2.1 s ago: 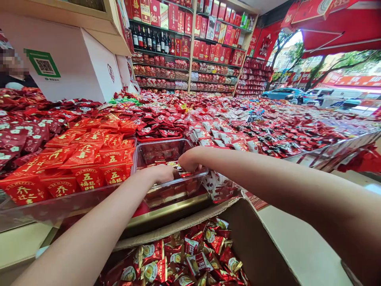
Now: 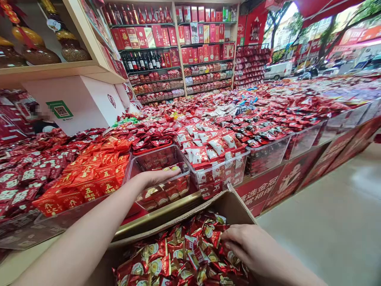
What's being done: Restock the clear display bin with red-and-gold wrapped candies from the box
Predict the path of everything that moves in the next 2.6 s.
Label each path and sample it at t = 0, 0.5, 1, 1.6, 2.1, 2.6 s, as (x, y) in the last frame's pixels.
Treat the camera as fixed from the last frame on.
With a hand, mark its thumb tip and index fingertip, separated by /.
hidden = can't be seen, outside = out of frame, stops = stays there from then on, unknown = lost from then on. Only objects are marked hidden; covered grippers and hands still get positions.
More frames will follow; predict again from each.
red-and-gold wrapped candy: hidden hidden hidden (173, 261) (175, 255) (174, 247)
right hand: (230, 241)/(227, 249) (228, 250)/(229, 256) unknown

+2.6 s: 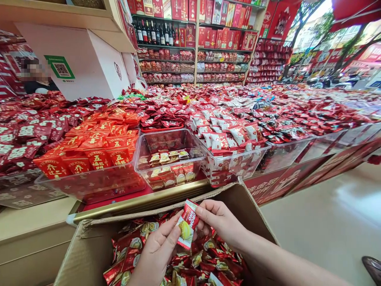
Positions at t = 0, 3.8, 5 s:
red-and-gold wrapped candy: (187, 225) (181, 151) (181, 151)
red-and-gold wrapped candy: hidden (178, 243) (170, 220)
left hand: (182, 227)/(186, 208) (184, 250)/(181, 241) (171, 217)/(173, 216)
right hand: (197, 207)/(199, 219) (186, 245)/(193, 252) (178, 208)/(183, 218)

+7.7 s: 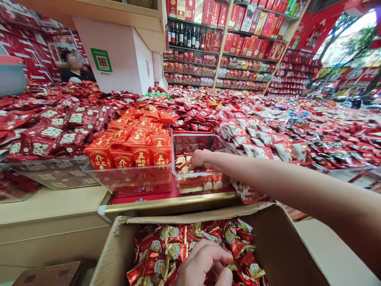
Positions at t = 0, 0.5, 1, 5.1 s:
right hand: (185, 166)/(188, 169) (189, 165)/(188, 164) outside (199, 155)/(198, 155)

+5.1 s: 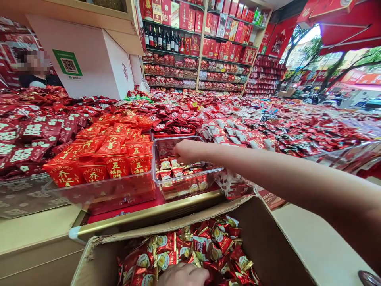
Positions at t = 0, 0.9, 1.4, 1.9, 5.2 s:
red-and-gold wrapped candy: hidden hidden (195, 248) (201, 244) hidden

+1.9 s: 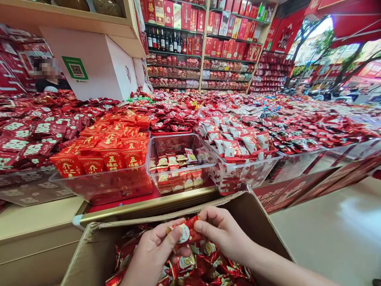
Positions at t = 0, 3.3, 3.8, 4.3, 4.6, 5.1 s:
left hand: (185, 228)/(189, 220) (184, 173)/(191, 179) unknown

